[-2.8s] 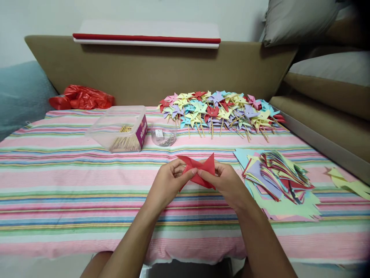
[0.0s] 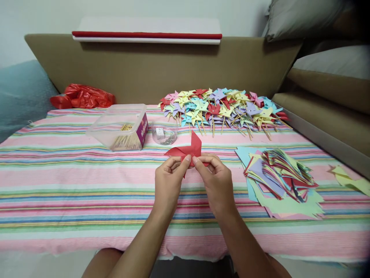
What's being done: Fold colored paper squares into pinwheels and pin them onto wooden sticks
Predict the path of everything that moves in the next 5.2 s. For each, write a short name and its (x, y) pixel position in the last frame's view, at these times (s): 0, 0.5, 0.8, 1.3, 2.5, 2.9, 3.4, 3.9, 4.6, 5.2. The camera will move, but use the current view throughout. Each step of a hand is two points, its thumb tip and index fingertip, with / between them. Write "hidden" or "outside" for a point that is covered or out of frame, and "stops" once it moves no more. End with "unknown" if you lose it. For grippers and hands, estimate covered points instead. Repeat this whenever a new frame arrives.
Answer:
red paper pinwheel: (191, 153) (191, 154) (187, 151) (184, 157) (160, 147) (152, 139) (173, 144) (183, 147) (201, 157) (203, 161)
left hand: (192, 157)/(190, 164) (193, 158)/(191, 165) (187, 151)/(186, 160) (184, 153)/(182, 167) (152, 143)/(162, 158) (149, 138)/(152, 145) (175, 144)/(172, 148) (184, 148)/(182, 154) (200, 162)/(198, 170) (202, 165)/(198, 175)
right hand: (195, 158)/(195, 160) (196, 158)/(195, 160) (217, 150)/(212, 149) (214, 151)/(208, 154) (157, 133)/(160, 129) (200, 147)/(200, 151) (214, 178)/(207, 166) (216, 173)/(211, 166) (206, 166)/(202, 167) (206, 167)/(206, 169)

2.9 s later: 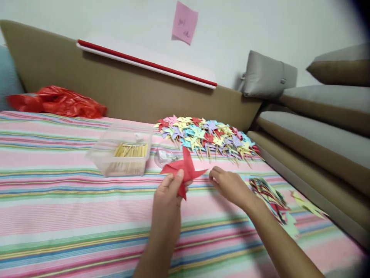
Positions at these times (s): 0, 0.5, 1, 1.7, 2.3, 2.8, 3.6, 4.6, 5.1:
red paper pinwheel: (185, 171) (201, 176) (208, 178) (227, 190) (230, 194) (232, 195) (233, 197) (230, 196) (228, 197)
left hand: (186, 171)/(182, 177) (205, 177)/(198, 180) (211, 180)/(205, 185) (228, 195)/(225, 203) (229, 198)/(226, 208) (231, 200)/(227, 211) (230, 202)/(226, 203) (227, 201)/(227, 201) (224, 200)/(225, 198)
right hand: (211, 176)/(209, 179) (225, 208)/(216, 194) (226, 202)/(219, 194) (234, 200)/(231, 201) (234, 201)/(234, 202) (240, 202)/(238, 199) (241, 200)/(235, 197) (234, 198)/(227, 192) (232, 198)/(227, 196)

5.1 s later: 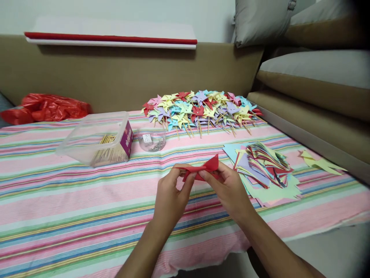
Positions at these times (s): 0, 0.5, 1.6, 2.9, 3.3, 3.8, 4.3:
red paper pinwheel: (198, 169) (194, 165) (190, 155) (188, 162) (193, 148) (206, 154) (204, 151)
left hand: (193, 173)/(195, 171) (192, 170)/(192, 171) (186, 157)/(190, 166) (115, 136)/(112, 133) (115, 134)/(111, 133) unknown
right hand: (200, 170)/(199, 169) (195, 166)/(193, 163) (190, 155)/(188, 155) (190, 161)/(186, 159) (196, 148)/(192, 145) (209, 155)/(207, 148) (205, 153)/(205, 147)

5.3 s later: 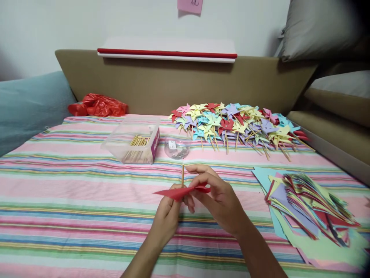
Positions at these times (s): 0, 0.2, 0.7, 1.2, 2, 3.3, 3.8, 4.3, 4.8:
red paper pinwheel: (184, 192) (184, 189) (190, 194) (191, 199) (196, 175) (209, 89) (207, 104) stops
wooden stick: (183, 182) (185, 183) (191, 191) (190, 193) (186, 195) (214, 103) hidden hidden hidden
left hand: (184, 190)/(190, 206) (182, 193)/(187, 209) (184, 198)/(190, 212) (183, 198)/(179, 219) (185, 195)/(191, 204) (178, 189)/(189, 192) (179, 190)/(185, 203) (185, 198)/(188, 211) (190, 207)/(192, 219)
right hand: (193, 188)/(191, 190) (193, 186)/(191, 186) (199, 191)/(195, 192) (199, 193)/(195, 196) (198, 177)/(195, 172) (211, 107)/(213, 111) (234, 133)/(239, 144) (329, 188)/(320, 181) (307, 182)/(308, 183)

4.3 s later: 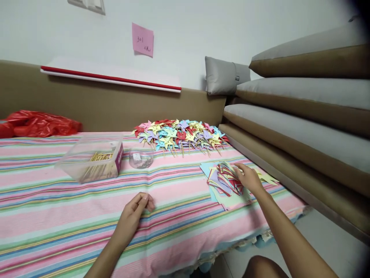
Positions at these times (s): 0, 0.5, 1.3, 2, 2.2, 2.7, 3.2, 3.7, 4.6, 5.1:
yellow slit paper square: hidden hidden hidden hidden hidden (243, 154) (170, 166) (151, 192) (151, 189) (153, 189)
left hand: (149, 196)/(152, 206) (153, 200)/(156, 210) (156, 200)/(159, 208) (157, 202)/(159, 209) (158, 200)/(159, 208) (159, 201)/(160, 210) (154, 179)/(162, 172) (152, 189)/(152, 184) (148, 192)/(148, 184) (155, 193)/(157, 185)

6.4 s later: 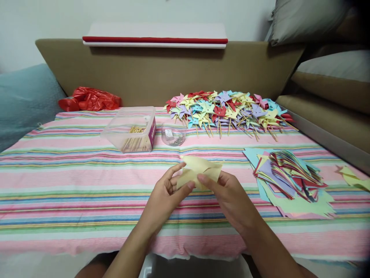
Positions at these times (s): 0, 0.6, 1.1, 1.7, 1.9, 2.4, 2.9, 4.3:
yellow slit paper square: (198, 172) (194, 170) (177, 168) (183, 169) stops
left hand: (196, 183)/(191, 165) (193, 175)/(192, 174) (176, 170)/(178, 174) (184, 172)/(184, 177) (186, 174)/(185, 179) stops
right hand: (200, 173)/(194, 169) (198, 171)/(192, 166) (196, 180)/(202, 159) (193, 177)/(191, 180) (192, 175)/(193, 179) (192, 175)/(196, 179) stops

